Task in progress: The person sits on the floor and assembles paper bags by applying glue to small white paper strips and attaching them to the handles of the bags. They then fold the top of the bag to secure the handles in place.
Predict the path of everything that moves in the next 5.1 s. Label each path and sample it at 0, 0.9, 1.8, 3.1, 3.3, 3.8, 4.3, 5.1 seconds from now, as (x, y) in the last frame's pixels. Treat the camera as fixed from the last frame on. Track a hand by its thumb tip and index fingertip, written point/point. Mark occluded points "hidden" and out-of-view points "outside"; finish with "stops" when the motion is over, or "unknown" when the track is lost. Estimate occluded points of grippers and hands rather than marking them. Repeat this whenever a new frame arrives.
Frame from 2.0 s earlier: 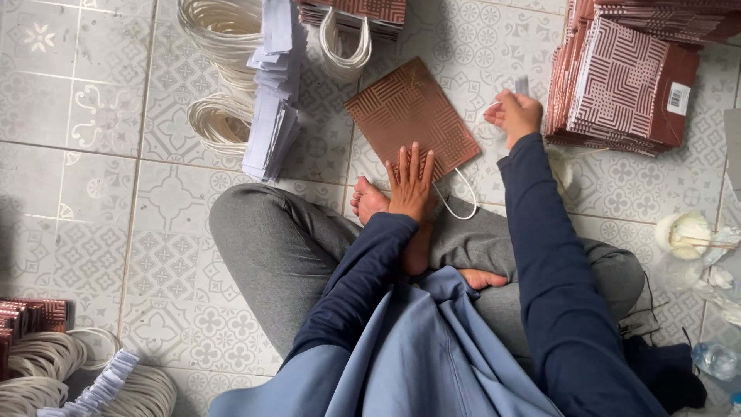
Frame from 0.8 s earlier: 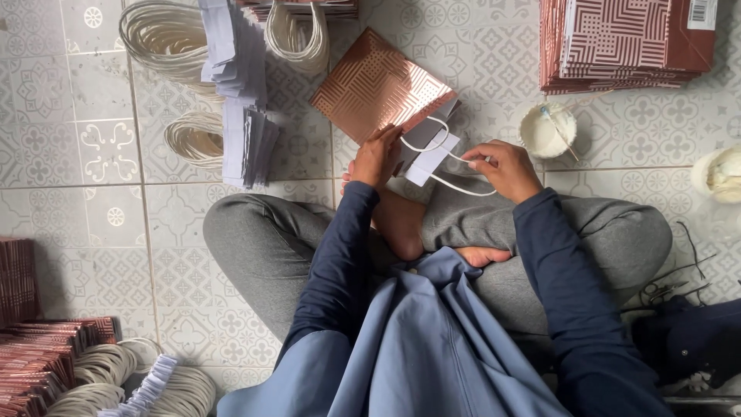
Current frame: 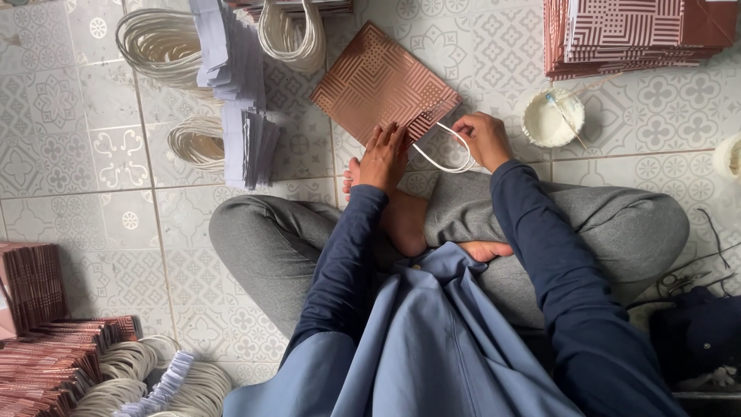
left hand: (405, 153)/(405, 127) (405, 158)/(404, 127) (406, 158)/(404, 127) (407, 157)/(403, 132) (407, 157)/(403, 133) (407, 152)/(403, 135) (408, 157)/(403, 137) (416, 177)/(403, 159)
right hand: (455, 138)/(454, 132) (454, 139)/(452, 132) (454, 140)/(453, 132) (457, 138)/(454, 131) (456, 138)/(453, 131) (449, 139)/(449, 127) (376, 119)/(362, 96) (359, 132)/(344, 107)

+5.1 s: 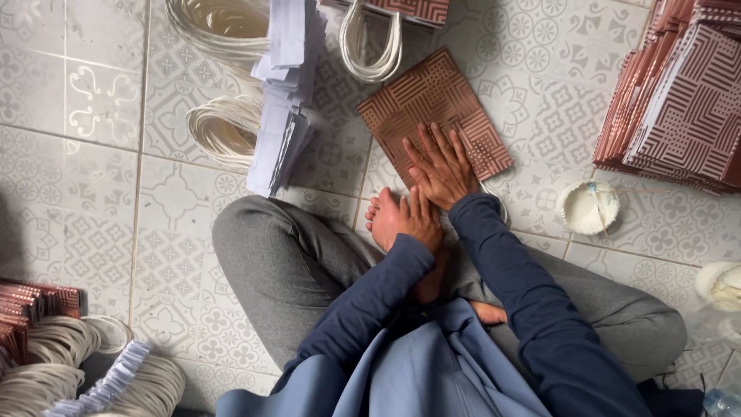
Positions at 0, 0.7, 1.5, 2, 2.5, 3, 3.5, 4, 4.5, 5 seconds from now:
copper patterned paper bag: (434, 119) (434, 119) (434, 119) (434, 119) (434, 119) (459, 134) (515, 84) outside stops
white cord handle with paper strip: (496, 204) (496, 204) (496, 204) (496, 204) (496, 204) (487, 228) (502, 178) (487, 91) (482, 82) (482, 82)
copper patterned paper bag with barcode: (695, 104) (695, 104) (695, 104) (695, 104) (695, 104) (695, 104) (695, 104) (695, 104) (695, 104) (724, 111)
left hand: (441, 220)/(432, 196) (438, 216)/(439, 207) (447, 207)/(454, 182) (442, 189)/(405, 160) (448, 217)/(404, 180) (439, 195)/(423, 168) (454, 138)/(447, 115) (492, 48)/(448, 28) (523, 87)/(510, 51) (644, 159)/(659, 112)
right hand: (409, 170)/(402, 141) (432, 152)/(428, 121) (451, 140)/(457, 109) (412, 189)/(411, 161) (465, 141)/(463, 127) (521, 164)/(526, 146) (566, 135)/(580, 119) (534, 47)/(560, 28) (625, 102)/(642, 72) outside

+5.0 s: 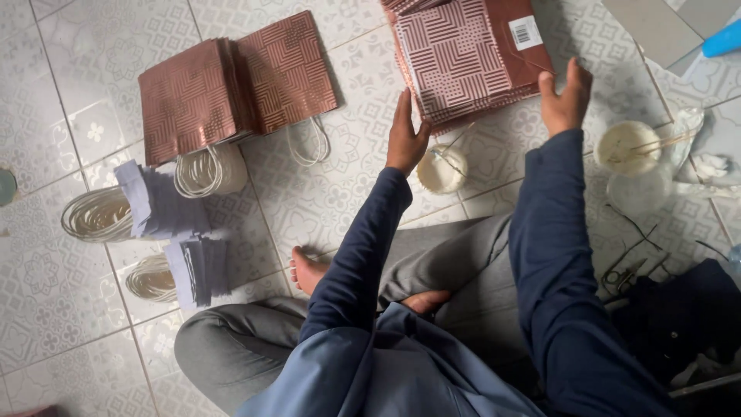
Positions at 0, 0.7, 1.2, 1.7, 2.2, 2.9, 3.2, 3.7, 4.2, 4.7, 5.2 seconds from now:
copper patterned paper bag with barcode: (475, 49) (480, 44) (458, 53) (295, 174) (309, 220) (311, 220) (300, 212) (294, 223) (281, 218) (303, 232) (285, 264)
copper patterned paper bag with barcode: hidden hidden hidden hidden hidden hidden (351, 207) (359, 213) (335, 204) (335, 219) (287, 319)
left hand: (428, 120)/(407, 88) (441, 131)/(429, 95) (279, 148)/(299, 123) (259, 242)/(254, 235) (268, 253)/(266, 250) (272, 261)/(270, 258) (263, 265)/(261, 262) (261, 277)/(256, 277) (257, 284)/(252, 282) (294, 279)/(288, 265) (266, 302)/(284, 285)
right hand: (546, 72)/(575, 55) (523, 58)/(536, 50) (484, 93)/(494, 61) (296, 194)/(285, 166) (330, 239)/(360, 212) (341, 237)/(342, 230) (354, 223)/(356, 213) (366, 232)/(372, 218) (346, 224)/(354, 213) (335, 228)/(339, 219) (293, 288)/(304, 256)

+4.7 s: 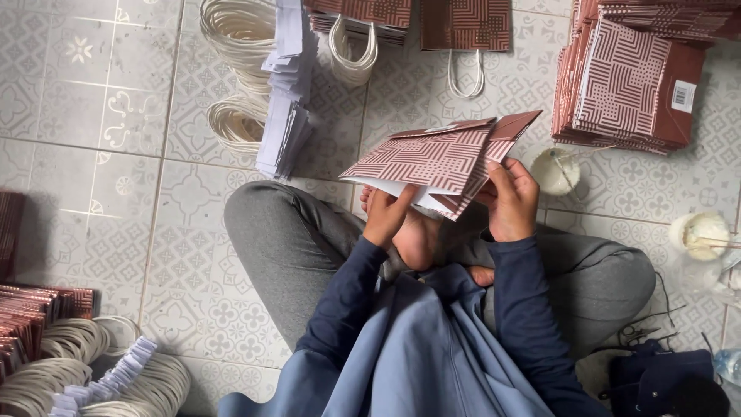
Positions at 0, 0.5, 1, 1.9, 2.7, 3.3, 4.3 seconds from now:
copper patterned paper bag with barcode: (423, 156) (419, 175) (429, 188) (415, 203) (449, 153) (450, 170) (408, 243)
copper patterned paper bag with barcode: (492, 156) (444, 218) (455, 229) (461, 227) (475, 168) (482, 225) (534, 250)
left hand: (414, 191)/(410, 177) (439, 192)/(439, 187) (459, 206)/(447, 186) (461, 229)/(442, 194) (480, 213)/(470, 167) (461, 200)/(471, 179) (450, 186)/(452, 187)
right hand: (491, 164)/(492, 159) (498, 189)/(509, 167) (481, 213)/(493, 201) (545, 225)/(519, 208) (488, 188)/(484, 168) (491, 189)/(483, 175) (484, 181)/(479, 173)

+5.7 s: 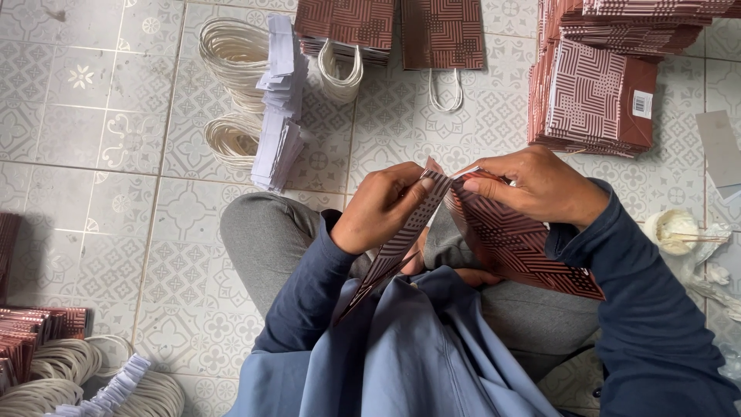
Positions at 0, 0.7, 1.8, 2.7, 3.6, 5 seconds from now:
copper patterned paper bag with barcode: (396, 241) (390, 227) (407, 157) (411, 134) (402, 159) (410, 156)
copper patterned paper bag with barcode: (519, 237) (515, 219) hidden hidden hidden hidden
left hand: (429, 181)/(428, 197) (406, 167)/(394, 191) (374, 138)/(390, 133) (432, 178)/(437, 164) (307, 166)/(299, 160) (265, 170)/(239, 159)
right hand: (473, 180)/(467, 185) (491, 171)/(519, 171) unknown

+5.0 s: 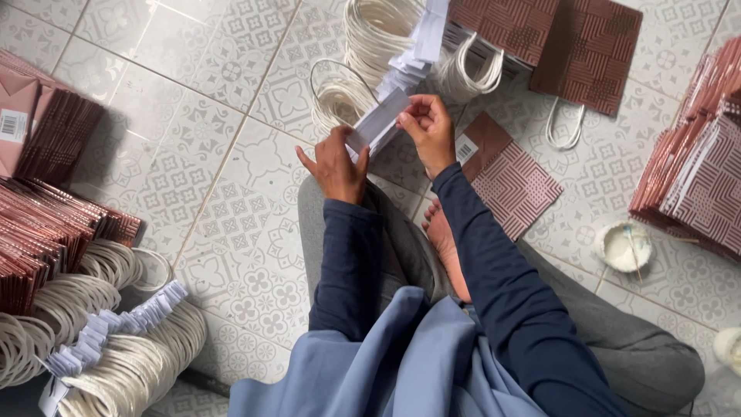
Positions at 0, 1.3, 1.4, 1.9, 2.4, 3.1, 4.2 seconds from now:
white cord handle with paper strip: (368, 114) (366, 112) (369, 115) (548, 252) (567, 252) (574, 250) (635, 244)
white cord handle with paper strip: hidden hidden hidden (534, 268) (569, 273) stops
thin glue applicator stick: (633, 251) (633, 251) (633, 251) (633, 251) (652, 255) (650, 259) (658, 261)
left hand: (367, 153)/(348, 135) (363, 150)/(346, 133) (371, 149)/(345, 128) (473, 195)/(472, 165) (544, 251)/(561, 236) (566, 243)/(565, 237) (623, 254)/(636, 253)
right hand: (402, 113)/(411, 100) (398, 110)/(405, 98) (402, 111)/(409, 99) (587, 229)/(589, 211) (653, 279)/(666, 268) (665, 257)/(665, 254) (672, 267)/(674, 262)

